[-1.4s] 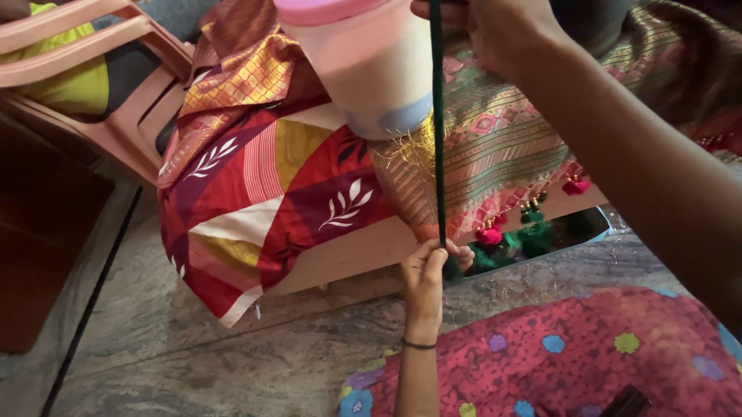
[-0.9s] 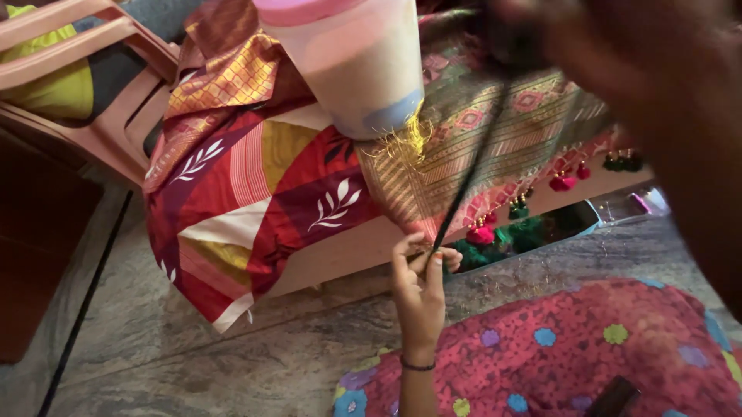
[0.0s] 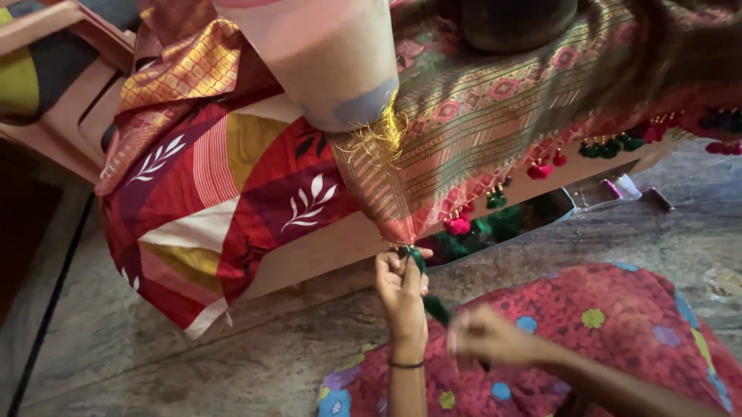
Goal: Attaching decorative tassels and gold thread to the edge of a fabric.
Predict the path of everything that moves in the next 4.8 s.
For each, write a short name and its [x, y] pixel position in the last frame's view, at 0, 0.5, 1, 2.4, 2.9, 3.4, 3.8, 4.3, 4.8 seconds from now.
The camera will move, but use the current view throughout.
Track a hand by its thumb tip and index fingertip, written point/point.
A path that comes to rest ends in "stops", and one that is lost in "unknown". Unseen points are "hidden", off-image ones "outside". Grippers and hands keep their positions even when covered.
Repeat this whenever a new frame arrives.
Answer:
dark green thread bundle: [429, 295] [432, 280] [444, 284] [441, 288] [434, 282] [433, 278] [432, 279] [433, 285] [430, 285]
dark brown comb: [570, 405] [570, 405] [570, 405] [570, 405] [556, 333] [550, 306] [476, 243] [447, 261] [454, 251]
left hand: [411, 255]/[401, 264] [420, 275]/[404, 266] [424, 255]/[430, 253] [414, 246]/[425, 243] [413, 248]/[428, 244] [408, 244]/[423, 240] stops
right hand: [450, 335]/[456, 346] [422, 254]/[414, 258] [432, 274]/[422, 258] [425, 259]/[414, 260] [548, 404]/[547, 401] [552, 302]/[559, 315] [502, 256]/[472, 236] [479, 260]/[444, 245] [485, 265]/[456, 255]

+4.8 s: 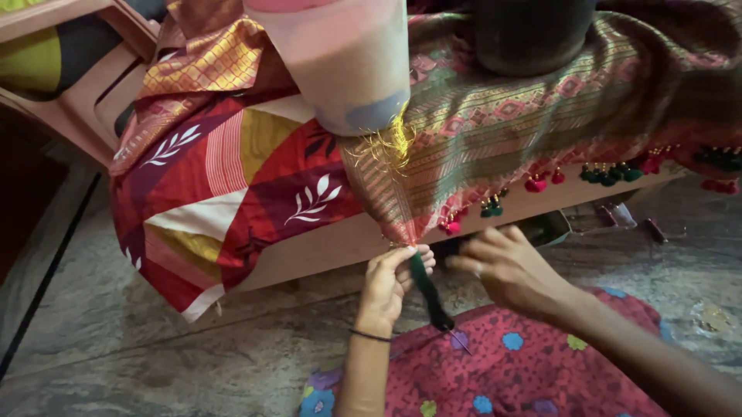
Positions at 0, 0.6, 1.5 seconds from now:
dark brown comb: [452, 255] [452, 263] [507, 394]
left hand: [407, 250]/[422, 249] [418, 248]/[429, 248] [417, 273]/[414, 268]
right hand: [482, 274]/[454, 262] [467, 259]/[451, 258] [425, 257]/[415, 262]

